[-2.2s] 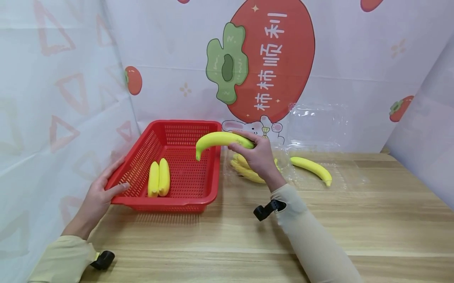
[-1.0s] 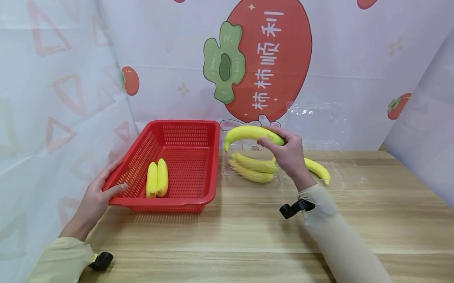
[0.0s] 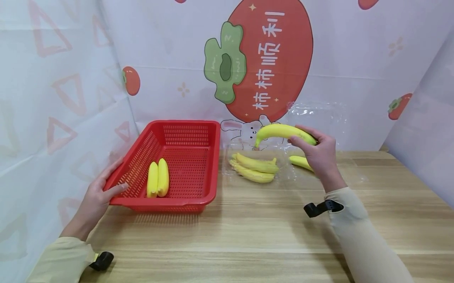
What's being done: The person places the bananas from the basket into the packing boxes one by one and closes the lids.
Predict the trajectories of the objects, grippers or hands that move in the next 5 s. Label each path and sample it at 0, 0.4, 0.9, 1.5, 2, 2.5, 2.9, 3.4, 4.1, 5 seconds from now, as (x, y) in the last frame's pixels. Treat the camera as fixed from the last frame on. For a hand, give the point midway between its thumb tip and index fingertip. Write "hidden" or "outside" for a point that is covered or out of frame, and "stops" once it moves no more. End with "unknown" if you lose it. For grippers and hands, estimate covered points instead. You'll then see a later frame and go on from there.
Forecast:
yellow banana with green stem: (284, 130) (296, 130) (311, 126) (318, 126) (325, 133) (327, 141) (324, 145) (318, 151) (314, 155) (314, 156)
right hand: (294, 131) (307, 131) (324, 128) (330, 128) (336, 134) (338, 141) (335, 146) (329, 152) (324, 159) (326, 159)

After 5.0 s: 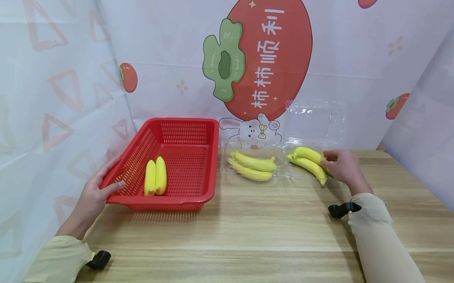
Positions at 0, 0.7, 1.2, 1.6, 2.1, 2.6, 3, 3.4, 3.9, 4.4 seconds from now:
right hand: (324, 158) (324, 153) (324, 150) (323, 149) (322, 148) (320, 145) (318, 143) (317, 144) (314, 142) (310, 140)

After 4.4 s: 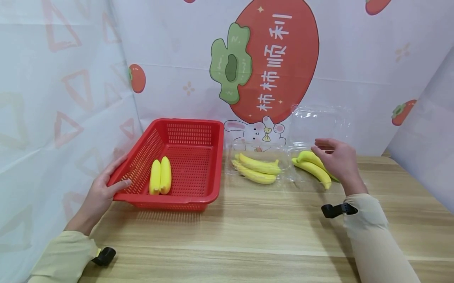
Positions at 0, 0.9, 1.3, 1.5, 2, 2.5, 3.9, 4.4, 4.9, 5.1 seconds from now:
right hand: (315, 144) (305, 140) (300, 139) (297, 137) (289, 136) (276, 135) (233, 134) (217, 135) (201, 139) (195, 140)

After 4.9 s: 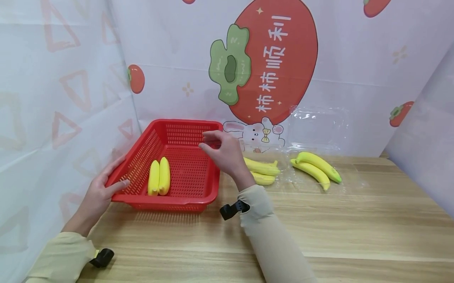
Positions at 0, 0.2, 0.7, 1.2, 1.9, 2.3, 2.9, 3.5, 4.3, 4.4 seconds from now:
right hand: (200, 139) (194, 140) (182, 142) (172, 147) (163, 164) (163, 171) (162, 185) (159, 181) (160, 192) (160, 192)

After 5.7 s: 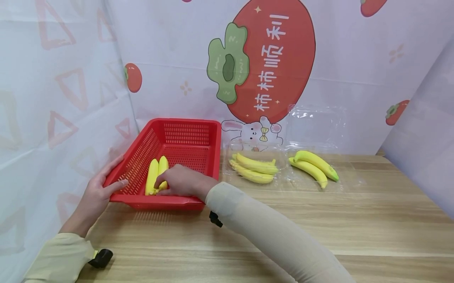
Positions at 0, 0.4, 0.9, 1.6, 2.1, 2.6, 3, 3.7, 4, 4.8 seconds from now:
pair of yellow bananas: (157, 175) (157, 176) (157, 175) (161, 175) (168, 181) (169, 186) (171, 188) (161, 177) (158, 169) (159, 153)
right hand: (154, 196) (154, 194) (155, 196) (155, 198) (153, 199) (161, 190) (169, 193) (157, 180) (155, 171) (158, 154)

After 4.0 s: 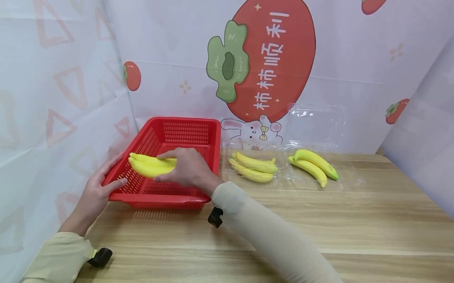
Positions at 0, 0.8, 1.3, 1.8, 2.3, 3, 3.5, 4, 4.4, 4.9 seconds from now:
pair of yellow bananas: (157, 167) (158, 152) (162, 149) (163, 148) (168, 150) (179, 154) (183, 154) (192, 148) (205, 143) (219, 137)
right hand: (155, 169) (158, 152) (161, 148) (163, 147) (169, 150) (179, 154) (183, 154) (192, 148) (204, 143) (220, 137)

